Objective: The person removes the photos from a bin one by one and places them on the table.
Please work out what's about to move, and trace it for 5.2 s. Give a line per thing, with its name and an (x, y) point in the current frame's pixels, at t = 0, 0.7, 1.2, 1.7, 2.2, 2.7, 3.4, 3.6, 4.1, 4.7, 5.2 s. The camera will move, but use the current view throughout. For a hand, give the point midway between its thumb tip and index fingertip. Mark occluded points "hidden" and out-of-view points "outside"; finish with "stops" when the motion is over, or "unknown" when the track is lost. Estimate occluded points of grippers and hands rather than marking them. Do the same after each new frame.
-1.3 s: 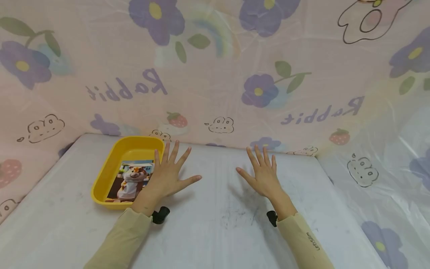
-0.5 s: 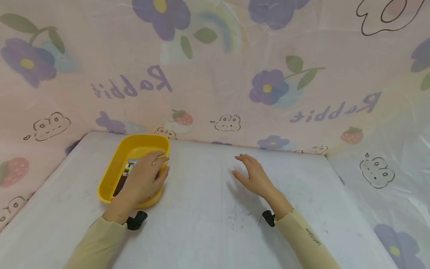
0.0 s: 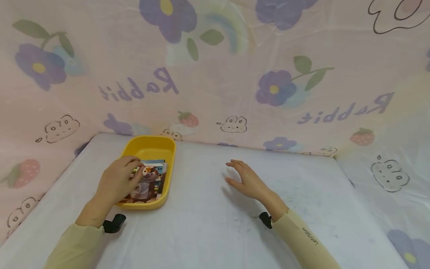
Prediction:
left hand: (142, 169) (124, 162) (123, 160) stops
right hand: (228, 172) (213, 174) (199, 173) (177, 160) (158, 157) (147, 160) (144, 169) (144, 170) (145, 171) (143, 166) (142, 167)

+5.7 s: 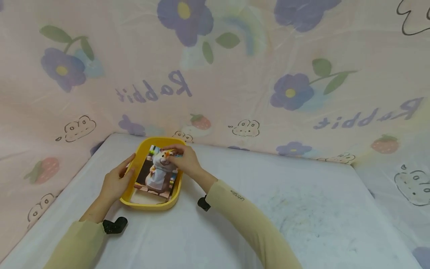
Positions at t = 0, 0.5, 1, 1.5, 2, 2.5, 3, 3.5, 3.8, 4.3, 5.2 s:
photo of a hamster in a white apron: (159, 172) (186, 158) (208, 162) (211, 170) stops
photo of two white kitten figures: (148, 194) (148, 194) (148, 194) (148, 194) (148, 194) (148, 194) (148, 194) (148, 194) (148, 194) (150, 185) (150, 183)
right hand: (165, 154) (194, 141) (213, 146) (213, 155) (214, 156) (205, 146) (175, 149) (161, 158) (158, 164) stops

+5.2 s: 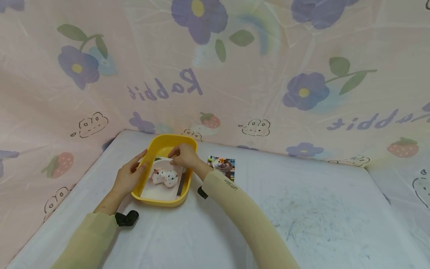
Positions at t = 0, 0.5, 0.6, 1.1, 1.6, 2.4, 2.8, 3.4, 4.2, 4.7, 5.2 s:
photo of two white kitten figures: (162, 181) (162, 180) (162, 180) (163, 182) (163, 182) (166, 173) (186, 161) (228, 169) (253, 175) stops
right hand: (170, 161) (169, 161) (169, 160) (169, 164) (166, 166) (177, 154) (202, 145) (235, 151) (260, 161) (261, 158) (243, 152)

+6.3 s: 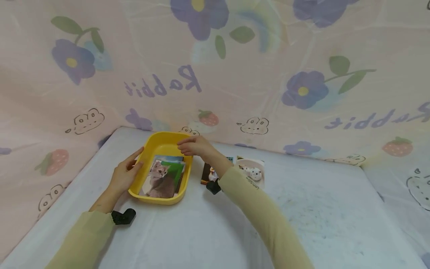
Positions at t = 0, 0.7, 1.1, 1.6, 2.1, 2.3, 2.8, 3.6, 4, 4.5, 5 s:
photo of a gray cat on green: (162, 179) (162, 179) (162, 179) (162, 179) (162, 178) (160, 176) (164, 166) (201, 164) (211, 185) (210, 209) (209, 211)
right hand: (179, 146) (166, 161) (166, 166) (167, 166) (164, 165) (162, 163) (170, 151) (209, 149) (216, 168) (214, 191) (215, 198)

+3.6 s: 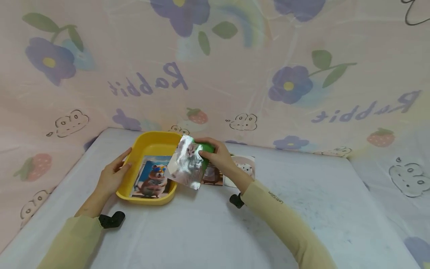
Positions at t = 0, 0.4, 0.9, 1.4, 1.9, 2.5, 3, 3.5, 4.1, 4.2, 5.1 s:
photo of a gray cat on green: (189, 163) (200, 184) (200, 207) (200, 209) stops
photo of a hamster in sunglasses: (154, 180) (154, 180) (154, 180) (154, 180) (154, 180) (154, 180) (154, 180) (154, 180) (147, 180) (147, 180) (146, 172)
right hand: (198, 147) (206, 166) (205, 189) (205, 196) (204, 194) (189, 171) (162, 160) (155, 159) (153, 162) (153, 161) (157, 156)

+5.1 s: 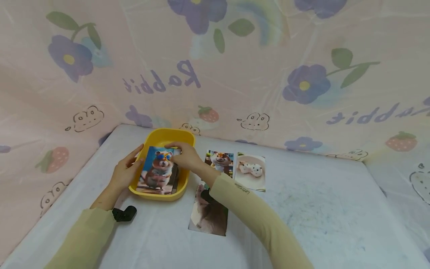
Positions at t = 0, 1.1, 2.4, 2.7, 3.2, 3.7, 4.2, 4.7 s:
photo of a hamster in sunglasses: (159, 169) (212, 171) (251, 213) stops
right hand: (168, 154) (222, 155) (257, 196) (258, 197) (250, 190) (223, 169) (193, 151) (168, 147)

